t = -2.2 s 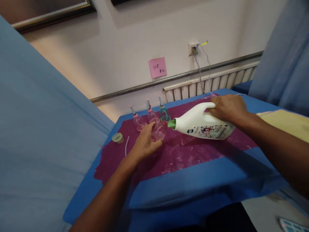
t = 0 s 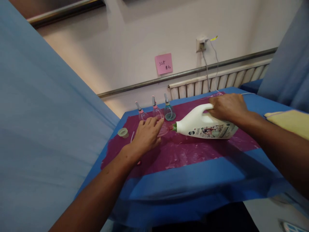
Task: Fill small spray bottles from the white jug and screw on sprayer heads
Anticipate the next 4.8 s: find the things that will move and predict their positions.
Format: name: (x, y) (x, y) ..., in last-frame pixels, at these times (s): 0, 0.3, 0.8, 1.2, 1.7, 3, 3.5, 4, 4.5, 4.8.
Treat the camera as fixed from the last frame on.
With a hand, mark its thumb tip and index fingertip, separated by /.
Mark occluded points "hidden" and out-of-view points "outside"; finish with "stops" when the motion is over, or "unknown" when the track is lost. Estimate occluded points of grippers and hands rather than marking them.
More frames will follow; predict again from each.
white detergent jug: (207, 124) (207, 124) (207, 124) (207, 123) (207, 123) (208, 122) (209, 121) (209, 121) stops
clear pink spray bottle: (163, 130) (164, 129) (164, 128) (164, 127) (165, 126) (167, 121) (168, 119) (170, 116) (172, 111) (174, 107)
left hand: (158, 137)/(164, 121) (157, 136)/(165, 120) (157, 135)/(165, 120) (156, 133)/(165, 120) (157, 131)/(165, 117) (156, 127)/(167, 114) (156, 123)/(169, 112) (159, 117)/(170, 111) (164, 111)/(174, 107) (169, 106)/(177, 104)
right hand: (206, 109)/(212, 108) (205, 109)/(212, 108) (205, 109)/(212, 107) (207, 109)/(212, 107) (207, 109)/(212, 108) (208, 106)/(214, 106) (209, 105)/(217, 104) (211, 105)/(217, 103) (213, 103)/(220, 101) (214, 103)/(221, 100)

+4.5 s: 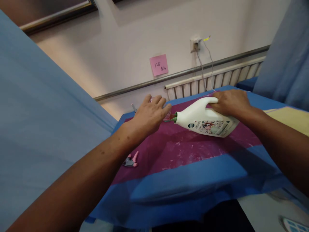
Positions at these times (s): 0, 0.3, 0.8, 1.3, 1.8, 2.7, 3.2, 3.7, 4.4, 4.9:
white detergent jug: (207, 119) (208, 118) (210, 116) (213, 115) (225, 116) (257, 102) (242, 105) (213, 110) stops
clear pink spray bottle: (167, 113) (168, 109) (173, 101) (172, 100) (177, 104) (168, 126) (174, 131) (179, 131) (175, 133) (172, 135)
pink and grey sprayer head: (129, 162) (129, 162) (129, 162) (129, 162) (129, 162) (129, 162) (129, 162) (104, 169) (104, 161) (183, 91)
left hand: (159, 113)/(168, 109) (163, 109)/(171, 107) (167, 103)/(176, 99) (164, 107)/(176, 91) (180, 113)/(176, 94) (173, 131)/(164, 120) (180, 137)/(170, 124) (185, 140)/(173, 125) unknown
right hand: (207, 104)/(214, 101) (208, 104)/(215, 100) (215, 101)/(219, 100) (222, 98)/(226, 100) (239, 102)/(237, 103) (243, 106)/(243, 101) unknown

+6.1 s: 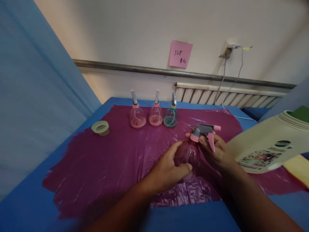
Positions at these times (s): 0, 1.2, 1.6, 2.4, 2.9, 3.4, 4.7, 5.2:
pink and grey sprayer head: (204, 131) (204, 132) (202, 134) (200, 134) (207, 135) (200, 132) (197, 133) (195, 132)
left hand: (192, 168)/(187, 143) (192, 167)/(189, 140) (193, 169)/(185, 139) (194, 170)/(188, 138) (194, 171)/(191, 138) (193, 169)/(187, 137) (192, 171)/(191, 138) (190, 168)/(188, 136)
right hand: (198, 140)/(192, 137) (199, 138)/(191, 138) (194, 140)/(193, 137) (195, 144)/(190, 136) (205, 139)/(195, 134) (198, 143)/(192, 133) (191, 146)/(193, 133) (196, 142)/(193, 129)

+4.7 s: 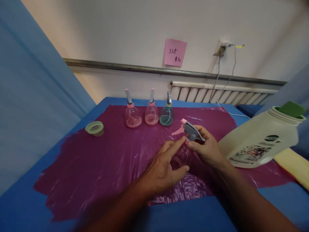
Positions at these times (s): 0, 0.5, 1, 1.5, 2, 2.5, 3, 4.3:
clear pink spray bottle: (181, 156) (181, 155) (181, 156) (180, 151) (191, 124) (191, 120) stops
pink and grey sprayer head: (191, 131) (189, 130) (191, 131) (192, 129) (203, 102) (198, 103) stops
clear teal spray bottle: (166, 117) (166, 117) (166, 117) (166, 117) (166, 117) (166, 117) (166, 117) (177, 142)
pale green and grey sprayer head: (169, 98) (169, 98) (169, 98) (169, 98) (169, 98) (169, 98) (169, 98) (180, 118)
left hand: (187, 169)/(185, 136) (185, 166)/(183, 135) (186, 169)/(184, 135) (184, 163)/(174, 131) (194, 172)/(194, 163) (193, 177)/(188, 180) (190, 176)/(186, 180) (180, 154)/(169, 130)
right hand: (185, 144)/(188, 132) (190, 140)/(187, 128) (186, 143)/(188, 130) (187, 139)/(190, 128) (196, 112)/(203, 102) (196, 108)/(197, 107) (196, 108)/(197, 107) (175, 129)/(180, 122)

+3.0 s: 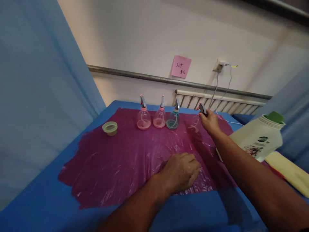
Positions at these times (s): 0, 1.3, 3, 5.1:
clear teal spray bottle: (173, 121) (183, 142) (183, 154) hidden
pale green and grey sprayer head: (177, 104) (191, 119) (192, 137) (123, 177)
left hand: (199, 170)/(195, 173) (189, 151)/(179, 130) (192, 155)/(192, 148) unknown
right hand: (200, 113)/(200, 113) (186, 128)/(189, 123) (191, 145)/(197, 125) (130, 164)/(121, 171)

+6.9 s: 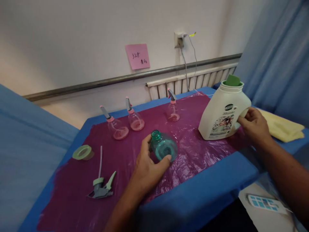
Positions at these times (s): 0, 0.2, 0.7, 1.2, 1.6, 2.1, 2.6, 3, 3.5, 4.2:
white detergent jug: (224, 113) (227, 113) (223, 111) (217, 109) (201, 119) (197, 123) (194, 125) stops
clear teal spray bottle: (163, 148) (154, 143) (153, 142) (150, 142) (147, 141) (149, 142) (142, 145) (140, 146) (141, 144) (141, 143)
left hand: (167, 154)/(154, 136) (159, 148)/(144, 131) (157, 147)/(143, 129) (155, 148)/(142, 131) (152, 147)/(140, 130) (153, 148)/(142, 131) (148, 152)/(136, 132) (143, 156)/(137, 132) (142, 155)/(141, 135) (139, 156)/(142, 133)
right hand: (230, 112)/(239, 109) (231, 116)/(234, 114) unknown

